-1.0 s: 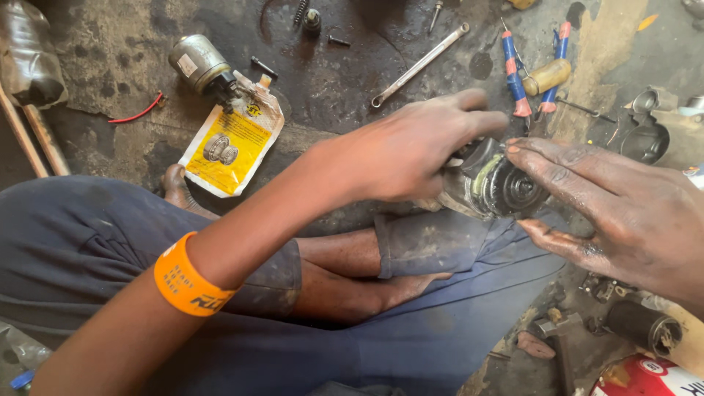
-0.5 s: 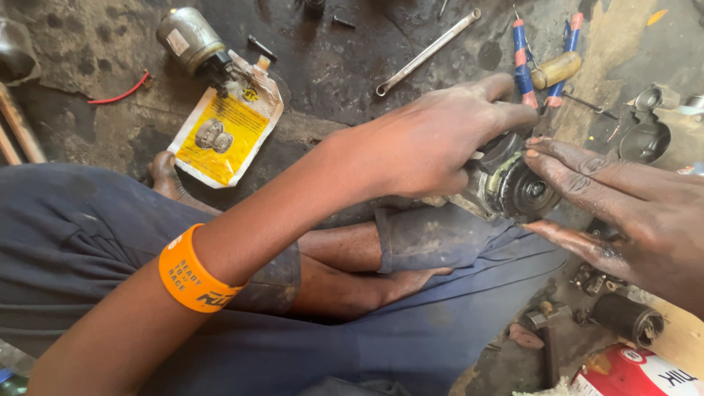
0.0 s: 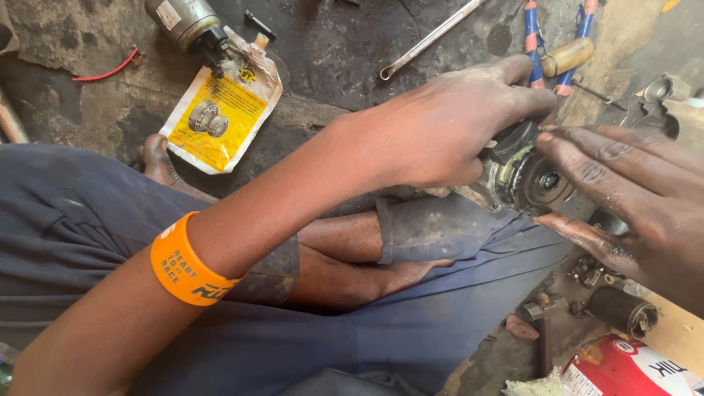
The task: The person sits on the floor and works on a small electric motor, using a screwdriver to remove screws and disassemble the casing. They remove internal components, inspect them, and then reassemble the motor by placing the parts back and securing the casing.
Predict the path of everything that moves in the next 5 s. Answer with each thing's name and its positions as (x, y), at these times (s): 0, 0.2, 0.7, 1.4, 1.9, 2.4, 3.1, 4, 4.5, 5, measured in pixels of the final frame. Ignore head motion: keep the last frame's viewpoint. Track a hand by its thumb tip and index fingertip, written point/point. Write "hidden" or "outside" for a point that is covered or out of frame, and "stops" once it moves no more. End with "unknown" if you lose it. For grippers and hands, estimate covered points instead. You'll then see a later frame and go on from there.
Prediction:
metal starter motor housing with greased gear assembly: (515, 173) (515, 175) (516, 176) (516, 171) (522, 174) (523, 174) (530, 177) (530, 175) (511, 164) (511, 163)
left hand: (472, 154)/(559, 93) (477, 154)/(560, 91) (503, 148)/(557, 120) (534, 133)/(582, 125) (570, 134)/(591, 124) (580, 126)/(604, 120) (585, 131)/(613, 117) (570, 122)/(616, 111) (555, 121)/(617, 86) (570, 131)/(617, 90)
right hand: (551, 225)/(547, 137) (551, 229)/(530, 142) (570, 228)/(537, 156) (578, 222)/(557, 160) (571, 221)/(568, 148) (566, 225)/(570, 148) (568, 230)/(578, 154) (575, 231)/(582, 143) (547, 227)/(569, 136) (558, 236)/(555, 139)

